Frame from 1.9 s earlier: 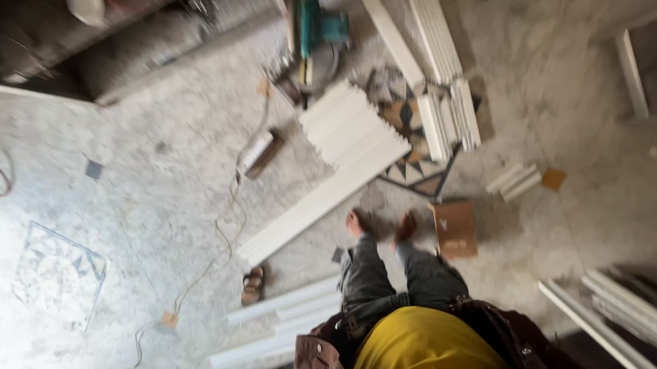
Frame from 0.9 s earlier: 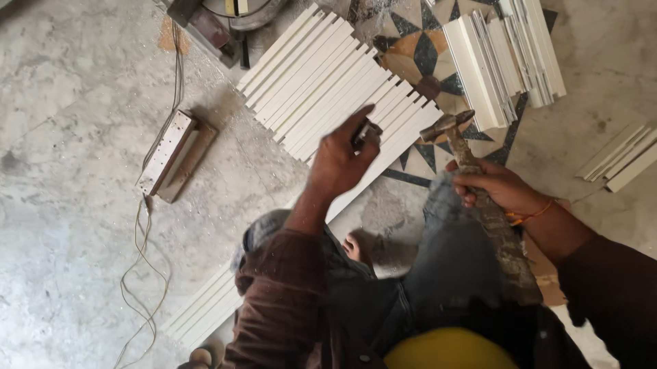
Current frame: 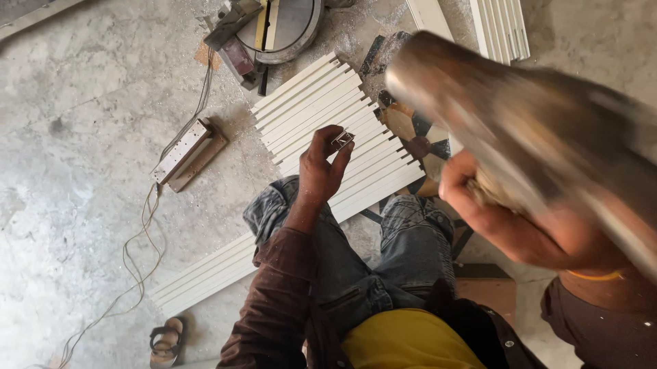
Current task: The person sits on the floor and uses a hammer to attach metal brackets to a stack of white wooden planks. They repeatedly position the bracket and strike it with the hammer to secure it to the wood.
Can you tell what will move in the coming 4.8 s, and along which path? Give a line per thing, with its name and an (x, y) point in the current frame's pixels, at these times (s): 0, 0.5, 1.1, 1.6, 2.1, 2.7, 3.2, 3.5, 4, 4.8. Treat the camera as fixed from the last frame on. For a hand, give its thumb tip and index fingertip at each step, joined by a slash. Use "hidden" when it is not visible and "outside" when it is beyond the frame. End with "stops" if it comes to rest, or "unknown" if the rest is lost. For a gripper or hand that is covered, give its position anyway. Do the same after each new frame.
hammer with worn wooden handle: (534, 154) outside (435, 71) (386, 25) (377, 34) (416, 138) (416, 108) (421, 120) (408, 111) (394, 105)
small metal bracket: (342, 139) (352, 127) (368, 67) (354, 43) (354, 48) (339, 111) (360, 41) (356, 49) (353, 50) (351, 46)
left hand: (351, 147)/(339, 131) (359, 135)/(349, 120) (371, 72)/(364, 48) (354, 56)/(346, 26) (351, 61)/(346, 36) (344, 115)/(339, 106) (358, 46)/(356, 35) (355, 52)/(354, 44) (355, 55)/(351, 48) (353, 49)/(349, 42)
right hand: (459, 194)/(457, 163) (641, 186)/(651, 150) (411, 87)/(419, 61) (354, 52)/(370, 10) (349, 62)/(362, 23) (406, 148)/(410, 143) (407, 118)/(408, 115) (410, 130)/(411, 125) (400, 119)/(404, 118) (393, 115)/(399, 102)

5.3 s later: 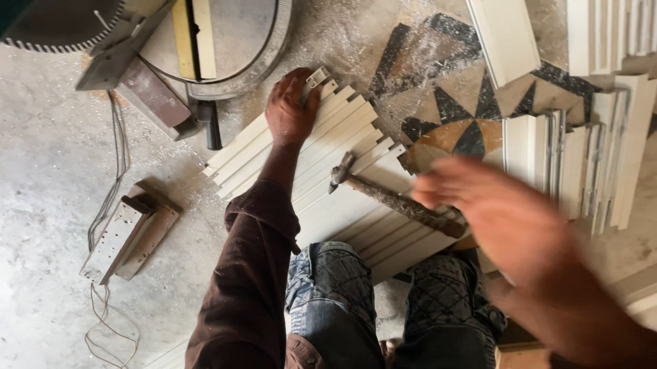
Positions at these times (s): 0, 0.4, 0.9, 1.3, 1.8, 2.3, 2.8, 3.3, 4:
hammer with worn wooden handle: (390, 199) (390, 199) (390, 199) (390, 199) (390, 199) (390, 199) (390, 199) (371, 183) (384, 149)
small metal bracket: (317, 78) (314, 76) (313, 72) (308, 71) (308, 65) (306, 63) (303, 58) (300, 58) (296, 50)
left hand: (320, 88)/(311, 72) (317, 85)/(308, 71) (318, 81)/(310, 67) (311, 79)/(305, 65) (310, 78)/(302, 62) (309, 70)/(302, 57) (307, 66)/(298, 50) (300, 60)/(292, 42) (298, 57)/(291, 40)
right hand: (499, 236)/(458, 169) (610, 217)/(605, 95) (632, 264)/(636, 181) (621, 203)/(632, 120) (571, 224)/(577, 160) (536, 193)/(540, 127) (407, 171)/(415, 134) (380, 194)/(387, 169) (384, 172)/(386, 156)

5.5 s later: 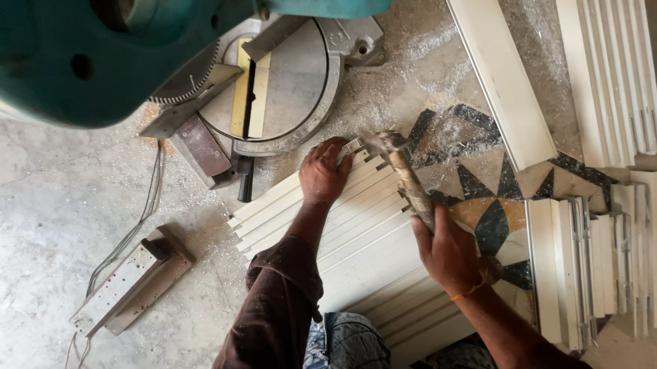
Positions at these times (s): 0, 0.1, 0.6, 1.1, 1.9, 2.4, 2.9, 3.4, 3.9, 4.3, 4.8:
hammer with worn wooden handle: (415, 195) (428, 207) (456, 250) (458, 252) (451, 251) (439, 240) (410, 206) (459, 241) (466, 253) (468, 257) (457, 250)
small metal bracket: (351, 149) (350, 153) (358, 164) (357, 167) (356, 163) (355, 162) (343, 174) (355, 165) (368, 169) stops
left hand: (348, 159)/(344, 147) (349, 159)/(345, 147) (359, 170)/(355, 156) (360, 172)/(353, 160) (356, 170)/(350, 158) (357, 169)/(350, 157) (358, 171)/(347, 156) (353, 165)/(348, 158) (367, 174)/(361, 162) stops
right hand: (415, 222)/(427, 213) (426, 235)/(439, 223) (444, 275)/(450, 269) (444, 275)/(449, 265) (437, 276)/(446, 261) (425, 266)/(436, 249) (401, 230)/(413, 212) (448, 272)/(463, 258) (453, 284)/(460, 275) (454, 283)/(461, 274) (441, 275)/(451, 259)

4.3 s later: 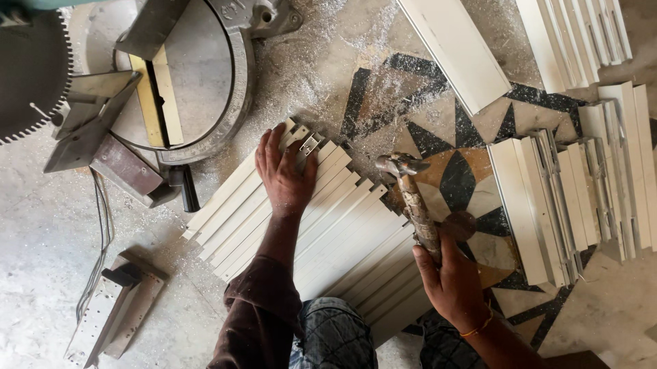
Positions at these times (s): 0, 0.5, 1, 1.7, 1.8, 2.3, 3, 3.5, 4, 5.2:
hammer with worn wooden handle: (423, 223) (409, 221) (359, 196) (430, 224) (419, 218) (395, 182) (374, 189) (393, 173) (400, 173) (388, 190)
small metal bracket: (309, 147) (309, 145) (305, 160) (320, 152) (320, 151) (322, 152) (321, 164) (322, 153) (326, 160) (326, 167)
left hand: (311, 152)/(299, 143) (311, 153)/(300, 143) (310, 153)/(299, 141) (321, 157)/(311, 147) (320, 157)/(312, 147) (325, 159)/(313, 150) (324, 158)/(314, 152) (327, 161)/(315, 151) (331, 164)/(318, 154) (330, 165)/(320, 156)
right hand: (419, 248)/(428, 234) (403, 244)/(414, 223) (363, 217)/(375, 197) (426, 254)/(440, 231) (415, 247)/(428, 225) (397, 209)/(410, 184) (387, 213)/(396, 185) (404, 198)/(414, 176) (409, 198)/(422, 175) (404, 213)/(412, 190)

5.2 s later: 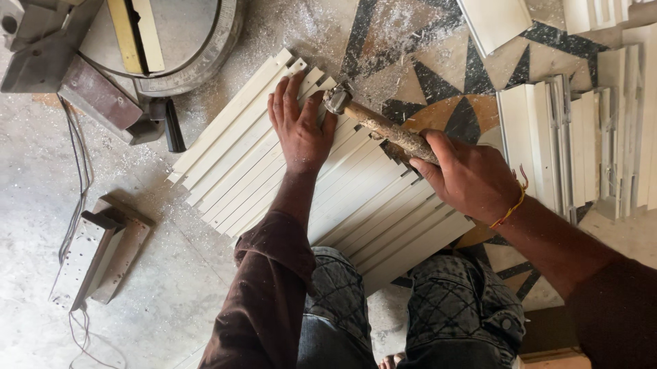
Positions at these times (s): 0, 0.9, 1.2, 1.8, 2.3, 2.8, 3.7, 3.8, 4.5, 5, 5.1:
hammer with worn wooden handle: (400, 137) (439, 142) (432, 139) (422, 140) (410, 143) (402, 148) (442, 150) (440, 150) (419, 161) (397, 178) (401, 170)
small metal bracket: (326, 109) (333, 105) (334, 107) (335, 108) (336, 111) (331, 122) (334, 123) (333, 125) (337, 124) (330, 134) (328, 136)
left hand: (331, 108)/(320, 96) (335, 114)/(323, 104) (339, 115)/(328, 102) (336, 117)/(328, 104) (339, 117)/(331, 105) (341, 117)/(331, 105) (334, 131)/(328, 119) stops
right hand: (415, 164)/(426, 140) (437, 168)/(452, 139) (434, 168)/(447, 142) (428, 167)/(439, 143) (419, 168)/(430, 142) (412, 168)/(423, 150) (439, 174)/(454, 145) (437, 175)/(451, 148) (424, 184)/(435, 162) (402, 194)/(415, 172) (406, 187)/(419, 167)

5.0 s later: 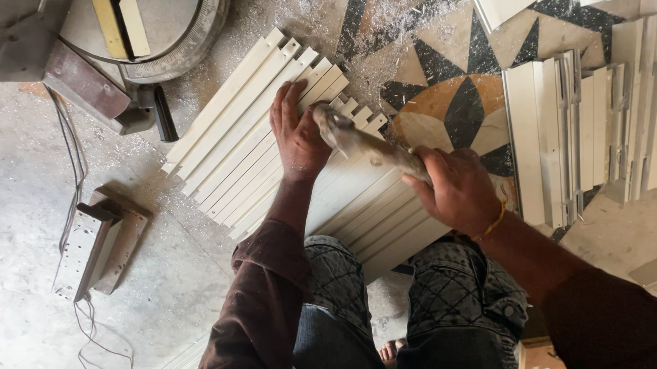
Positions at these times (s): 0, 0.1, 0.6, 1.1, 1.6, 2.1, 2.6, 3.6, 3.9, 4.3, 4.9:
hammer with worn wooden handle: (398, 158) (402, 149) (464, 148) (457, 163) (443, 167) (420, 169) (418, 172) (461, 174) (459, 172) (445, 176) (426, 174)
small metal bracket: (327, 116) (326, 118) (341, 118) (346, 122) (346, 123) (344, 127) (344, 128) (360, 130) (360, 130) (359, 132) (361, 137)
left hand: (338, 116)/(327, 104) (336, 116)/(326, 104) (341, 131)/(331, 117) (346, 132)/(339, 118) (346, 132)/(339, 120) (345, 133)/(338, 121) (350, 133)/(339, 121) (360, 132)/(351, 126) stops
right hand: (404, 174)/(417, 151) (408, 168)/(421, 145) (466, 182)/(481, 154) (456, 192)/(471, 166) (444, 195)/(458, 170) (427, 194)/(440, 168) (425, 198)/(440, 176) (462, 204)/(479, 173) (460, 202)/(475, 171) (451, 205)/(464, 179) (437, 197)/(453, 177)

